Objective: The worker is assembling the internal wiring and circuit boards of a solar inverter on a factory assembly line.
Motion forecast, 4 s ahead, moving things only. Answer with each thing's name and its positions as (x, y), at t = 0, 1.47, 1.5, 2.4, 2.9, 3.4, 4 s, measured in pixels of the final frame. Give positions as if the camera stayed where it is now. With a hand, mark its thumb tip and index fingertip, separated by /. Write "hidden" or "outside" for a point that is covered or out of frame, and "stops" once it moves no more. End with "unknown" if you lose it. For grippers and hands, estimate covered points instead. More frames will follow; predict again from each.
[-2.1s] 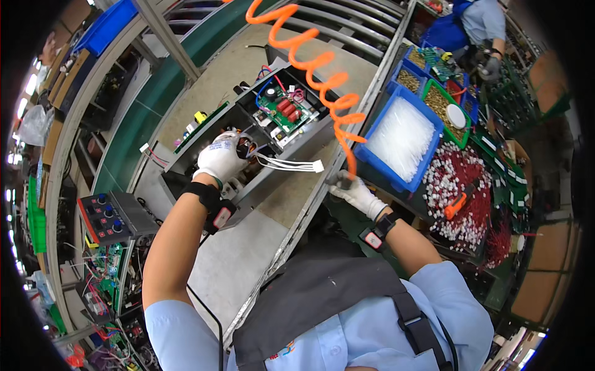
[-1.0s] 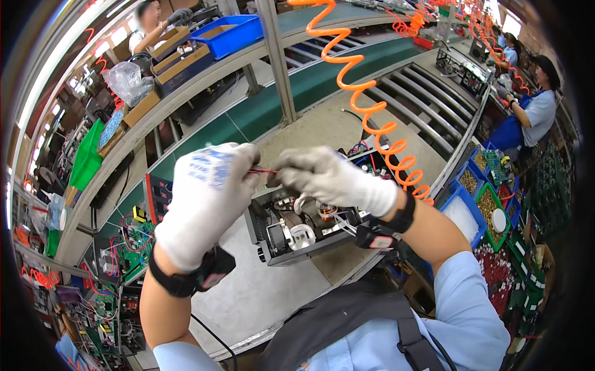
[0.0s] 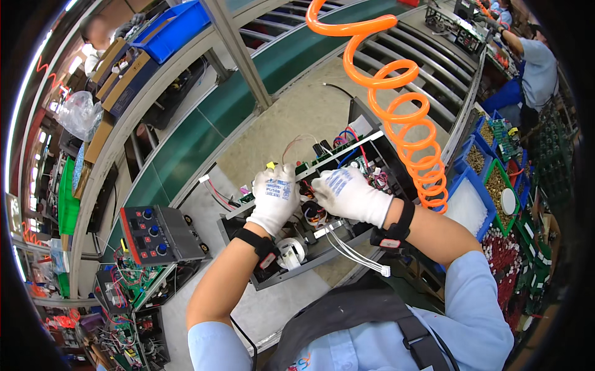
thin red-black lead with connector: (307, 186) (384, 175) (386, 176) (326, 185) (336, 158) stops
left hand: (292, 186)/(288, 175) (372, 177)/(380, 160) (377, 178)/(382, 163) (305, 167)/(307, 162) (326, 171)/(322, 154) (333, 163)/(326, 155) (330, 159)/(334, 149)
right hand: (317, 196)/(323, 192) (383, 192)/(382, 175) (383, 191)/(383, 176) (337, 190)/(329, 174) (344, 164)/(345, 161) stops

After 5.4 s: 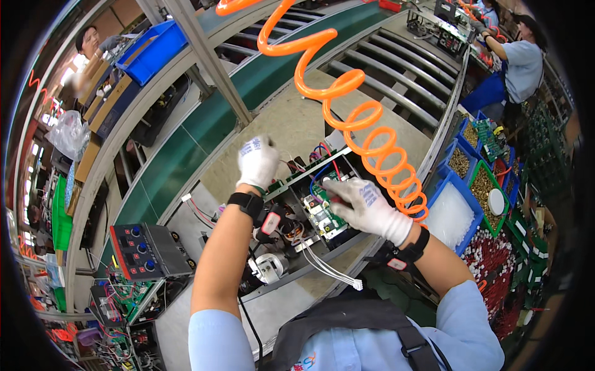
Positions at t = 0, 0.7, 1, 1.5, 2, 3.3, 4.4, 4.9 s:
open grey inverter chassis: (302, 218) (302, 218) (302, 218) (302, 218) (302, 218) (302, 218) (303, 234) (305, 241)
white cable bundle with connector: (330, 271) (347, 279) (249, 237) (259, 221) (263, 223) (266, 227) (270, 232) (272, 237)
thin red-black lead with connector: (282, 163) (260, 157) stops
left hand: (271, 147)/(270, 147) (336, 285)/(347, 261) (251, 248)/(255, 241) (258, 238)/(266, 223) (259, 237)/(263, 223) (249, 244)/(248, 243) (254, 237)/(258, 237) (254, 242)/(259, 238)
right hand: (338, 207)/(329, 185) (337, 210)/(330, 194) (271, 254)/(260, 240) (278, 230)/(276, 227) (275, 237)/(267, 233) (304, 170)/(294, 147) (333, 142)/(338, 117) (348, 152)/(335, 130)

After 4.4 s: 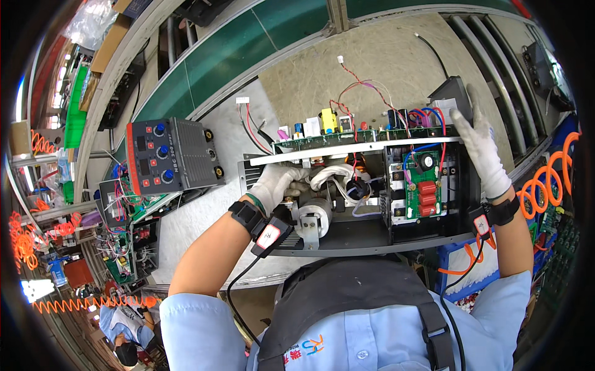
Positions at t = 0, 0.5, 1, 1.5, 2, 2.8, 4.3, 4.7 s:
open grey inverter chassis: (363, 190) (360, 196) (366, 183) (363, 175) stops
twisted red-black jumper wire: hidden hidden hidden hidden hidden (479, 316) (508, 325) hidden
left hand: (307, 169)/(310, 170) (304, 174)/(312, 171) (279, 189)/(274, 180) (253, 250)/(259, 239) (245, 245)/(248, 230) (285, 233)/(279, 218) unknown
right hand: (449, 115)/(463, 89) (455, 134)/(457, 104) (452, 124)/(465, 90) (291, 191)/(298, 177) (399, 234)/(409, 180) (483, 307)/(485, 310) (520, 324)/(519, 324) unknown

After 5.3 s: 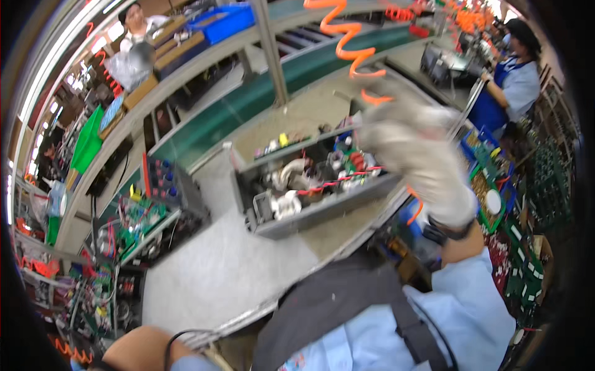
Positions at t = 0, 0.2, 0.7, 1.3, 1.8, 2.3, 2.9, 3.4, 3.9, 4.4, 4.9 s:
open grey inverter chassis: (316, 181) (316, 181) (316, 181) (316, 181) (316, 181) (318, 188) (320, 194) (319, 192) (320, 194) (317, 183) (307, 178)
twisted red-black jumper wire: (344, 181) (300, 184) (248, 169) (262, 249) (288, 242) (263, 266) (269, 264) (270, 260) (271, 259) (277, 236) (245, 196)
left hand: (77, 261)/(60, 231) (247, 213)/(236, 182) (161, 181)/(161, 170) (225, 186)/(218, 167) (275, 180)/(280, 185) (262, 205)/(261, 206) (270, 205)/(271, 205) (268, 198)/(271, 199) (268, 197)/(273, 200) (269, 195)/(269, 191) (240, 199)/(243, 187)
right hand: (348, 173)/(336, 159) (284, 201)/(273, 177) (352, 157)/(340, 161) (307, 202)/(296, 192) (300, 160)/(293, 152) (355, 117)/(353, 98) (355, 122)/(351, 100) (354, 122)/(350, 99) (358, 125)/(354, 103) (355, 117)/(354, 96) (259, 199)/(256, 195)

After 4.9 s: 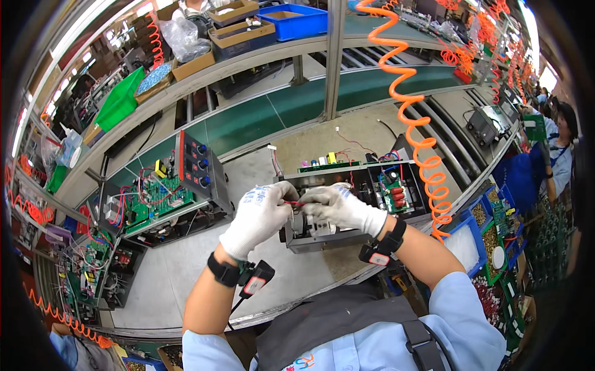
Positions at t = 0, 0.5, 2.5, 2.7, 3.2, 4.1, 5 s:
open grey inverter chassis: (351, 199) (351, 199) (351, 199) (351, 199) (352, 201) (346, 233) (336, 221)
twisted red-black jumper wire: (293, 203) (295, 191) (312, 156) (305, 163) (291, 170) (283, 191) (283, 191)
left hand: (289, 206)/(293, 195) (267, 171)/(272, 172) (305, 163)/(307, 161) (303, 161)/(301, 160) (307, 166)/(304, 168) (285, 197)/(283, 189) (282, 205)/(286, 181)
right hand: (306, 210)/(302, 205) (309, 194)/(312, 195) (313, 160)/(313, 167) (354, 155)/(353, 152) (419, 198)/(427, 185) (413, 191)/(418, 177) (455, 254)/(455, 254)

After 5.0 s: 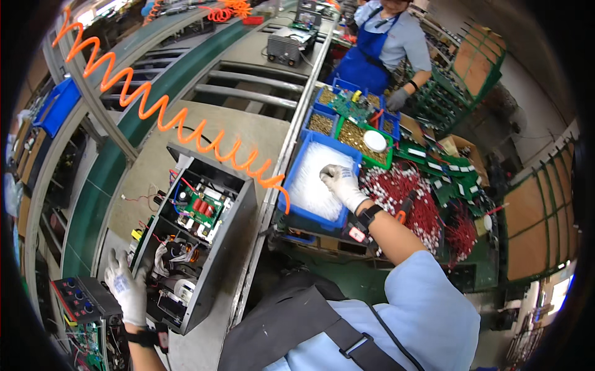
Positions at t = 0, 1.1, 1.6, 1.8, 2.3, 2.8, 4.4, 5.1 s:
white cable tie: (323, 176) (196, 256) (185, 223) (182, 233) (176, 236) (173, 243) (164, 250) (167, 253)
left hand: (138, 273)/(122, 254) (219, 267)/(217, 233) (180, 260)/(161, 245) (184, 255)/(167, 240) (182, 261)/(168, 246) (177, 256)/(170, 243) (176, 252)/(174, 246) (177, 261)/(182, 257)
right hand: (320, 177)/(321, 177) (202, 261)/(192, 253) (193, 185)/(191, 190) (186, 194)/(183, 199) (177, 219)/(173, 221) (180, 235)/(173, 234) (176, 246)/(172, 248) (167, 247)/(163, 244)

